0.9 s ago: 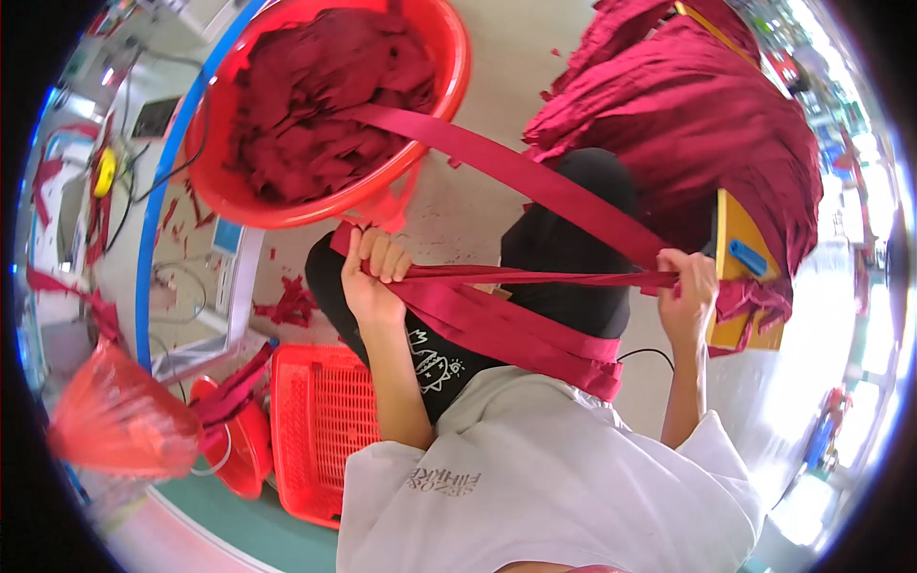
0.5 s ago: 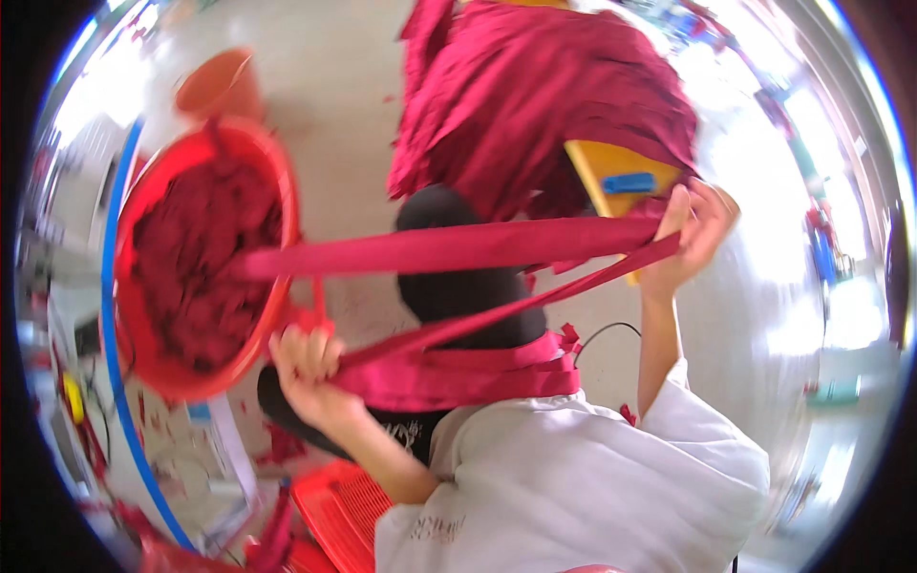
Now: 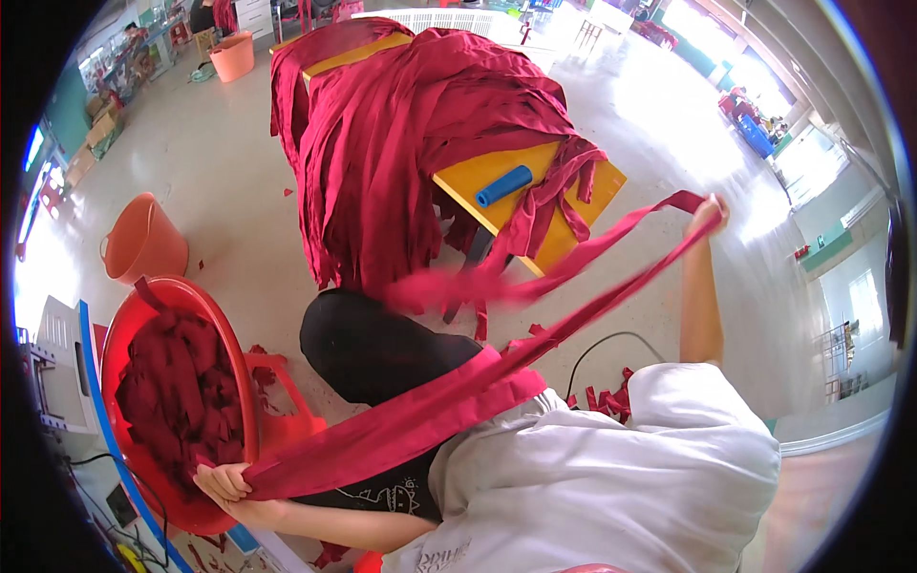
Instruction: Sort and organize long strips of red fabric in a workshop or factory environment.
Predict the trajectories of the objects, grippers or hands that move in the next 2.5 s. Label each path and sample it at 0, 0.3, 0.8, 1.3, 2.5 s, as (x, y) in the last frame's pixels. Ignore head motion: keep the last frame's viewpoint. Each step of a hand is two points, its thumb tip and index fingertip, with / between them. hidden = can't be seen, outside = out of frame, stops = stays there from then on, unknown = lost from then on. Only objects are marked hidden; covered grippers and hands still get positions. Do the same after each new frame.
bunch of long red fabric strips: (423, 415) (428, 423) (395, 407) (378, 419) (378, 420)
left hand: (194, 476)/(219, 494) (224, 483)/(258, 498) (385, 411)/(370, 408) (391, 414)/(380, 420) (388, 406)/(375, 403)
right hand: (710, 195)/(712, 196) (676, 297)/(677, 304) (422, 368)/(404, 356) (380, 407)/(364, 399) (373, 398)/(338, 399)

